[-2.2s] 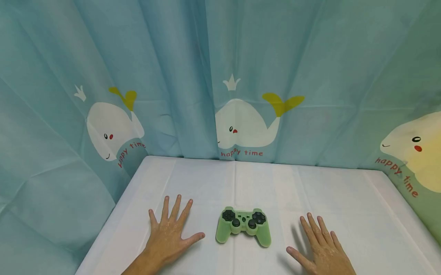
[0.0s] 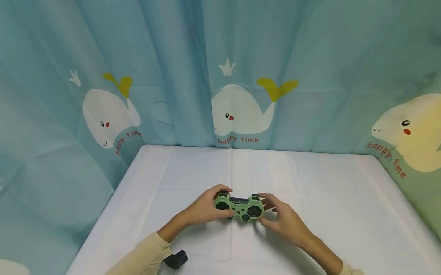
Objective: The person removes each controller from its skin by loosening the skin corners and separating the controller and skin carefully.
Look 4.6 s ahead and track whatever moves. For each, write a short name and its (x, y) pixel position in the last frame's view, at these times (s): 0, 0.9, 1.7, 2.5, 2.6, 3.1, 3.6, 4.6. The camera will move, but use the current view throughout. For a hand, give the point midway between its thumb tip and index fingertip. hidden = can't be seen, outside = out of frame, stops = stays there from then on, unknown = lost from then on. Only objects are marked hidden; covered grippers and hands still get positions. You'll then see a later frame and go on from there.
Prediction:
left hand: (233, 202) (240, 215) stops
right hand: (256, 207) (247, 203) (248, 206) (247, 202) (248, 202) (249, 200) (253, 199) (265, 209)

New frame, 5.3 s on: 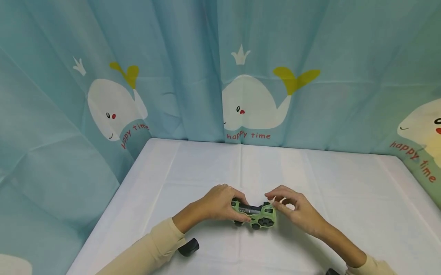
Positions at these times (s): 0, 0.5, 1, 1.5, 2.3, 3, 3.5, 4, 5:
right hand: (268, 204) (266, 215) (259, 215) (261, 218) (263, 222) (264, 216) (258, 219) (257, 223) (266, 231)

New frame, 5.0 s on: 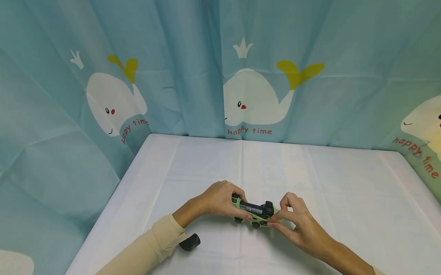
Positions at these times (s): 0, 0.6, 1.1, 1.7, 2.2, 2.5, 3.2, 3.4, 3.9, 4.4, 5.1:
green silicone controller skin: (256, 218) (256, 218) (256, 217) (256, 218) (258, 220) (257, 222) (256, 224) (256, 223) (256, 224) (258, 216) (250, 211)
right hand: (268, 228) (274, 219) (272, 224) (282, 228) (282, 216) (270, 210) (271, 214) (271, 211) (275, 215) (277, 208) (258, 209)

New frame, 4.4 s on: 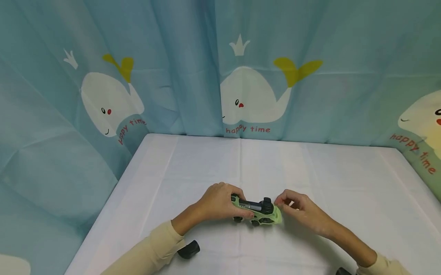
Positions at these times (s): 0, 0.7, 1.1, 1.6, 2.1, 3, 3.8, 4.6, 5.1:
black game controller: (254, 206) (254, 207) (253, 215) (252, 216) (251, 213) (250, 211) stops
green silicone controller skin: (257, 215) (248, 210) (244, 217) (245, 221) (239, 218) (238, 213) stops
left hand: (249, 213) (255, 213) (248, 218) (244, 221) (244, 206) (235, 197) (225, 201) (232, 201) (233, 199)
right hand: (276, 207) (256, 208) (253, 218) (253, 221) (251, 216) stops

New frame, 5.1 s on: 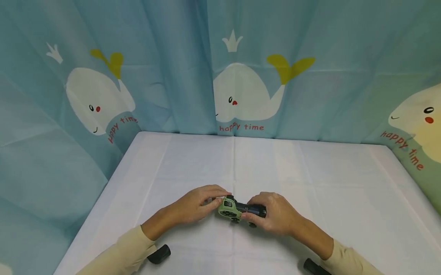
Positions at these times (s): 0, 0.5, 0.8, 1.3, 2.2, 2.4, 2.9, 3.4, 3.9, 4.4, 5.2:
left hand: (227, 198) (235, 209) (233, 210) (231, 211) (223, 212) (221, 212) (217, 206) (214, 197) (216, 214) (215, 214) (212, 213)

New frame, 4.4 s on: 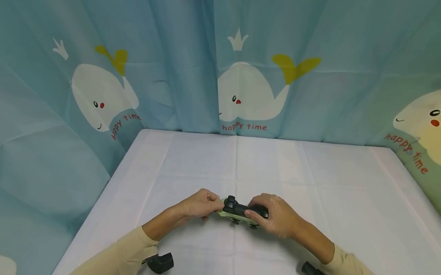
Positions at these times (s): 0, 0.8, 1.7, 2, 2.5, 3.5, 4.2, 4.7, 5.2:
black game controller: (243, 210) (243, 208) (244, 205) (243, 207) (243, 206) (243, 206) (243, 205) (243, 203) (249, 202)
green silicone controller skin: (237, 217) (239, 216) (240, 214) (240, 217) (240, 215) (241, 215) (241, 214) (243, 213) (250, 212)
left hand: (217, 213) (214, 212) (220, 200) (219, 203) (216, 203) (223, 205) (224, 205) (236, 199) (241, 199)
right hand: (247, 214) (247, 210) (247, 208) (247, 210) (247, 208) (246, 208) (247, 209) (248, 203) (272, 202)

